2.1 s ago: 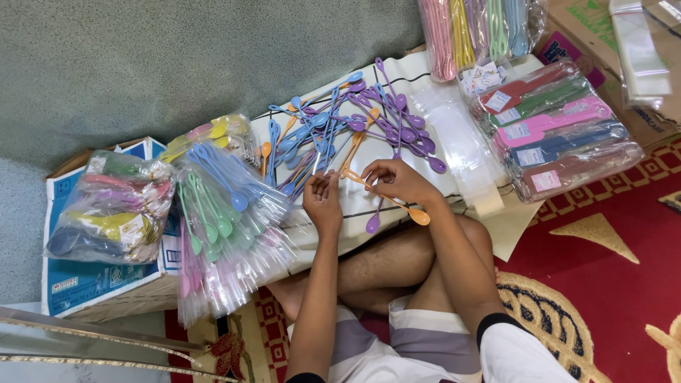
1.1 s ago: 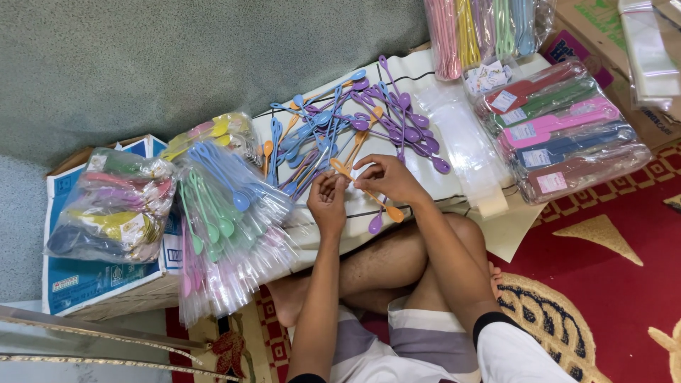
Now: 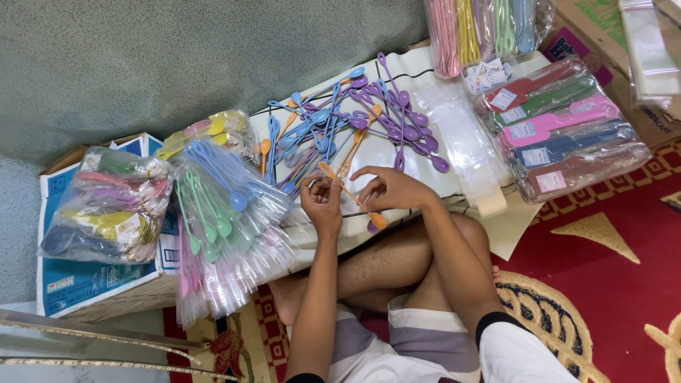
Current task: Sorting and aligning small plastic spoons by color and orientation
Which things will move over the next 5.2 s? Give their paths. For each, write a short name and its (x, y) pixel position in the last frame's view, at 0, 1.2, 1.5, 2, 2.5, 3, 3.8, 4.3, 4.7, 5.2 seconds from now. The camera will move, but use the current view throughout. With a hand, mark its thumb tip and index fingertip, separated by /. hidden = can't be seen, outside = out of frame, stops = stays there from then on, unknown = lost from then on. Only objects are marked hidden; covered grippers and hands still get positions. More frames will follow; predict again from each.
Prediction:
orange plastic spoon: (353, 196) (336, 170) (336, 165) (322, 147) (313, 151) (313, 151) (312, 142) (310, 141) (312, 140) (333, 141)
clear plastic sleeve: (317, 170) (308, 164) (308, 158) (306, 139) (305, 145) (307, 146) (309, 139) (306, 137) (306, 135) (321, 131)
left hand: (336, 179)/(320, 175) (339, 175)/(321, 170) (342, 176)/(325, 169) (346, 178)/(334, 165) (340, 178)/(324, 165) (339, 177)/(324, 163) (343, 180)/(329, 163) (345, 182)/(328, 163) (348, 182)/(327, 162) (361, 189)/(345, 164)
right hand: (365, 211)/(352, 183) (364, 186)/(361, 169) (362, 186)/(361, 163) (352, 181)/(355, 155) (351, 181)/(351, 157) (347, 174)/(345, 160) (345, 172)/(345, 150) (345, 173)/(342, 155) (346, 181)/(349, 156) (367, 188)/(374, 152)

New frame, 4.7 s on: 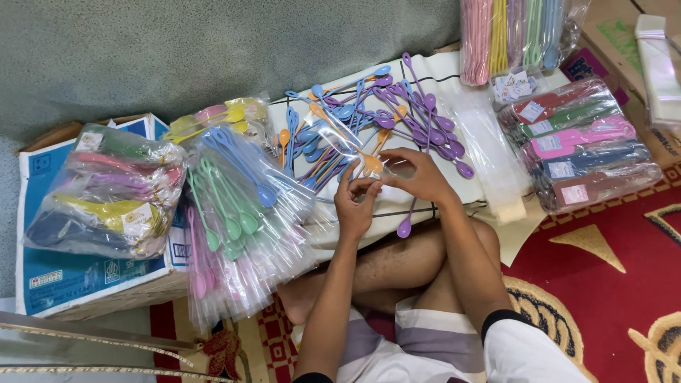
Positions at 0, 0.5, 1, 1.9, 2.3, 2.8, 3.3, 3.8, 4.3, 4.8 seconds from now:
orange plastic spoon: (345, 136) (366, 139) (346, 138) (332, 155) (340, 158) (349, 155) (366, 155) (380, 160) (375, 149) (371, 139)
clear plastic sleeve: (339, 131) (355, 127) (341, 134) (323, 151) (332, 154) (346, 154) (364, 154) (380, 160) (375, 149) (371, 139)
pile of blue, purple and orange spoons: (372, 120) (372, 120) (372, 120) (376, 118) (379, 115) (378, 120) (382, 114) (389, 114) (392, 114) (394, 108)
left hand: (379, 183)/(357, 161) (392, 190)/(376, 164) (381, 181)/(359, 159) (375, 181)/(343, 162) (377, 183)/(349, 165) (389, 180)/(387, 173) (395, 188)/(398, 182) (395, 188)/(402, 183) (395, 187)/(398, 184) (385, 182)/(387, 178)
right hand: (380, 182)/(381, 155) (402, 190)/(410, 154) (420, 185)/(420, 179) (342, 160)/(335, 155) (377, 148)/(366, 136) (302, 137)/(284, 146) (334, 127)/(325, 136) (312, 131)/(300, 126) (334, 133)/(329, 132) (367, 143)/(395, 146)

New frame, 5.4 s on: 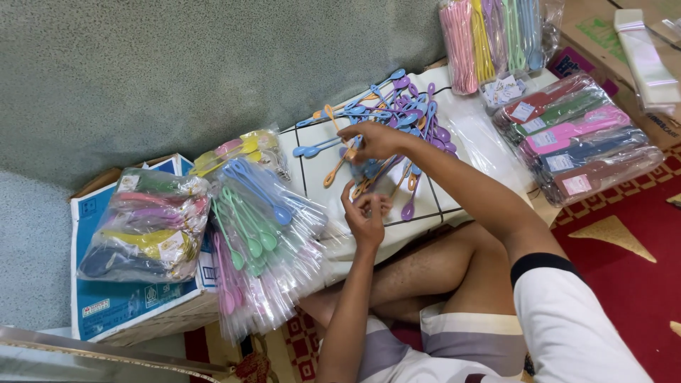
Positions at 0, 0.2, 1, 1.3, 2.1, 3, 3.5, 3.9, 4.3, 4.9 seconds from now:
orange plastic spoon: (339, 131) (310, 148) (297, 171) stops
clear plastic sleeve: (339, 131) (309, 146) (296, 168) stops
pile of blue, purple and orange spoons: (394, 126) (394, 126) (390, 131) (394, 133) (397, 132) (390, 134) (390, 133) (386, 136) (384, 137) (391, 139)
left hand: (375, 195)/(354, 180) (390, 202)/(391, 204) (400, 207)/(398, 212) (401, 207)/(400, 211) (404, 207)/(402, 210) (408, 206)/(402, 207) (407, 204)/(402, 204) (406, 204)/(402, 205) (406, 204)/(402, 204) (397, 201)/(397, 203)
right hand: (354, 161)/(339, 136) (325, 172)/(310, 150) (336, 141)/(331, 140) (350, 139)/(348, 133) (323, 144)/(318, 132) (344, 117)/(345, 101) (349, 112)/(348, 107) (364, 113)/(358, 108) (376, 119)/(370, 109) (377, 127)/(364, 115)

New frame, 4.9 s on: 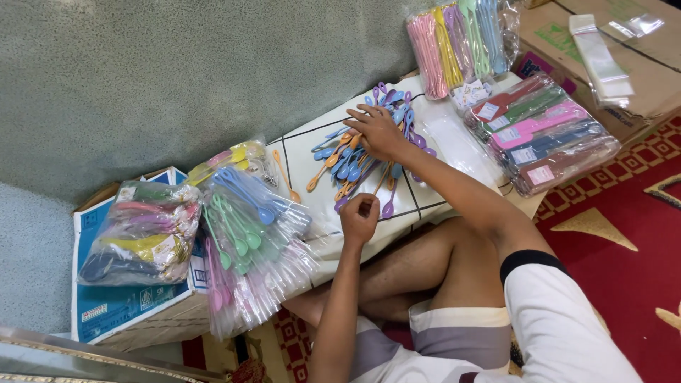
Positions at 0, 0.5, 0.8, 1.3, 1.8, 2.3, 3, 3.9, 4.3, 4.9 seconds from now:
orange plastic spoon: hidden (435, 132) (448, 143) (438, 131) (368, 181) (412, 164) (389, 174) (401, 204) (396, 194) (414, 196)
clear plastic sleeve: hidden hidden (459, 157) (457, 155) (356, 190) (348, 183) (351, 182) (344, 186) (352, 185) (363, 191)
left hand: (377, 200)/(378, 202) (371, 200)/(373, 201) (369, 200)/(371, 202) (367, 200)/(370, 202) (348, 196)/(341, 189) (342, 198)/(330, 183) (348, 194)/(345, 191) (347, 194)/(334, 188) (360, 197)/(347, 190) (364, 199)/(359, 188)
right hand: (357, 133)/(345, 122) (433, 144)/(441, 137) (442, 146)/(447, 144) (437, 131)/(435, 126) (353, 168)/(347, 168) (413, 153)/(387, 150) (385, 173)/(376, 169) (386, 200)/(370, 186) (374, 191)/(368, 170) (403, 209)/(378, 177)

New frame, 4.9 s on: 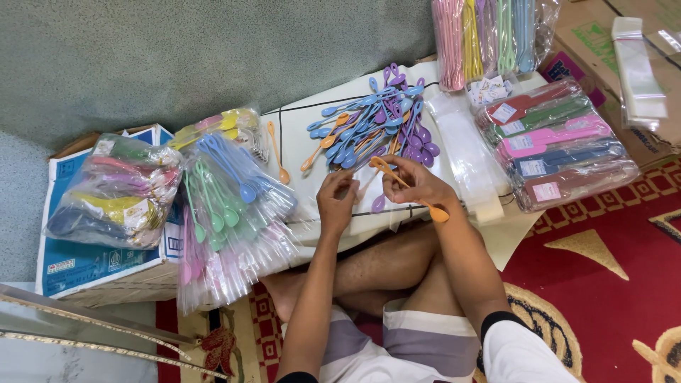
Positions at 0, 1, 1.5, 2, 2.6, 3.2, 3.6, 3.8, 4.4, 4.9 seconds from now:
orange plastic spoon: (409, 188) (390, 192) (380, 207) (384, 209) (386, 208) (372, 200) (365, 198) (363, 196) (353, 181) (340, 176)
clear plastic sleeve: (356, 176) (345, 169) (347, 170) (343, 168) (347, 169) (342, 168) (337, 163) (335, 161) (328, 157) (323, 167)
left hand: (357, 183)/(353, 171) (349, 177)/(336, 164) (345, 178)/(336, 169) (348, 177)/(341, 172) (356, 181)/(344, 169) (348, 178)/(333, 165) (353, 181)/(339, 167) (353, 183)/(339, 168) (357, 185)/(341, 172) (344, 176)/(326, 168)
right hand: (394, 201)/(373, 163) (372, 172)/(367, 173) (368, 190)/(365, 186) (366, 196)/(367, 188) (364, 195)/(365, 185) (365, 198)/(361, 181) (360, 194)/(358, 178) (358, 195)/(357, 178) (363, 194)/(357, 173) (371, 188)/(362, 174)

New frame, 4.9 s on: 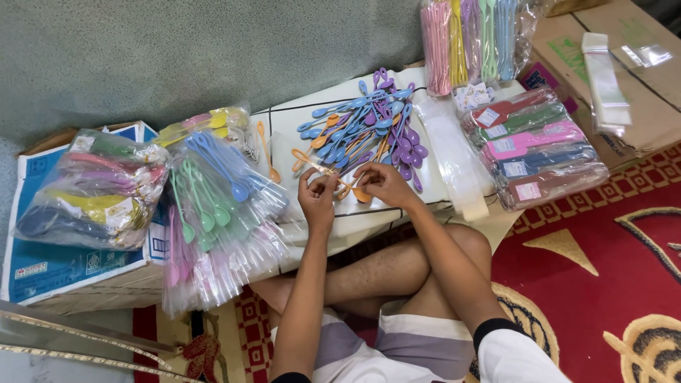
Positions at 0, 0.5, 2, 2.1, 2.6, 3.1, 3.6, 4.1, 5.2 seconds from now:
orange plastic spoon: (331, 176) (328, 165) (341, 137) (340, 137) (331, 148) (357, 152) (377, 150) (376, 144) (386, 132)
clear plastic sleeve: (314, 167) (313, 157) (329, 121) (327, 123) (318, 133) (357, 142) (381, 139) (378, 137) (386, 132)
left hand: (335, 175)/(318, 168) (336, 174)/(327, 167) (358, 182)/(352, 178) (364, 186)/(350, 178) (356, 186)/(323, 159) (357, 189)/(352, 167) (358, 192)/(353, 168) (359, 189)/(352, 174) (358, 184)/(355, 179)
right hand: (362, 188)/(353, 174) (358, 180)/(355, 172) (356, 169)/(359, 166) (356, 171)/(358, 167) (355, 178)/(355, 167) (358, 177)/(361, 164) (365, 170)/(369, 157) (361, 179)/(365, 170) (362, 171)/(364, 172)

